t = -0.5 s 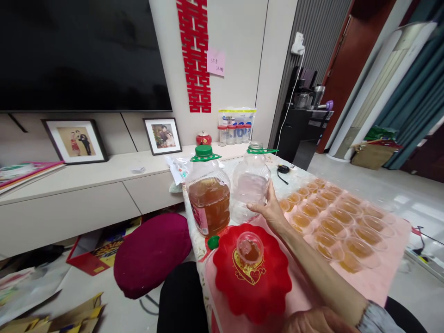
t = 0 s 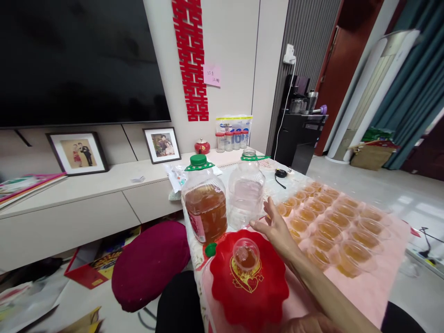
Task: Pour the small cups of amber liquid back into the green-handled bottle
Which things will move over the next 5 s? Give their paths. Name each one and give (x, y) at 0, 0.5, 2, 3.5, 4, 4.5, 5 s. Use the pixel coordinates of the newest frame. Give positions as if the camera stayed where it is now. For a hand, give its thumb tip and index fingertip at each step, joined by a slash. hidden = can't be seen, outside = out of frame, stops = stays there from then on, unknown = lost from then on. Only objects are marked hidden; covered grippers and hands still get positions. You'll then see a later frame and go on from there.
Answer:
small clear plastic cup: (246, 256) (246, 256) (245, 254) (327, 283) (344, 286) (347, 282) (345, 281)
right hand: (250, 219)/(268, 195) (292, 271)/(280, 247) (294, 293)/(280, 275) (345, 312)/(346, 279) (356, 302)/(353, 276) (356, 297)/(354, 271) (355, 295)/(351, 271)

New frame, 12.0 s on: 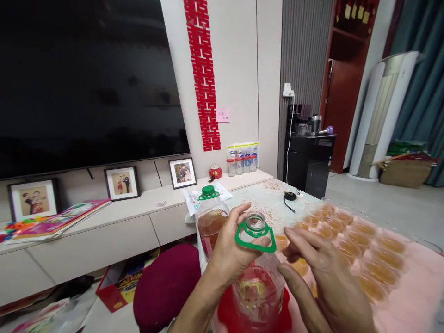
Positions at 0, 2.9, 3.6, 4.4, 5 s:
empty clear bottle with green handle: (257, 276) hidden (256, 268) stops
small clear plastic cup: hidden (354, 302) (280, 207) (272, 203) (271, 203)
right hand: (289, 263)/(285, 231) (337, 306)/(341, 274) (272, 220)/(271, 195) (269, 216)/(265, 191) (270, 217)/(264, 193)

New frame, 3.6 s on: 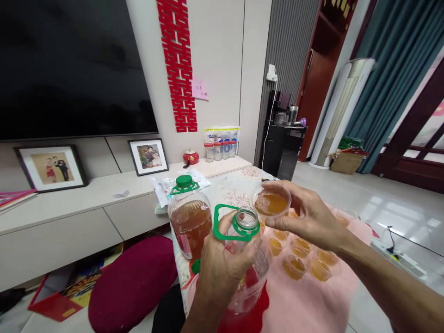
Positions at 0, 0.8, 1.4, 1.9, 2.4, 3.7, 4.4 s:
small clear plastic cup: (271, 202) (264, 198) (263, 198) (262, 200) (260, 201) hidden hidden
right hand: (264, 216)/(261, 188) (261, 213)/(256, 184) (262, 213)/(255, 186) (265, 209)/(252, 181) (264, 205)/(247, 180) (270, 194)/(236, 195) (275, 200)/(237, 200)

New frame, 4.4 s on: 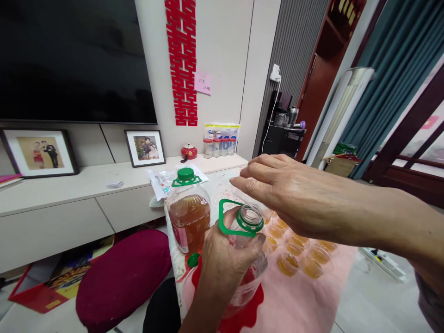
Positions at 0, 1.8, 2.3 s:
empty clear bottle with green handle: (245, 263) (241, 257) (241, 253)
left hand: (257, 232)/(252, 218) (289, 248)/(259, 220) (263, 243)/(254, 225)

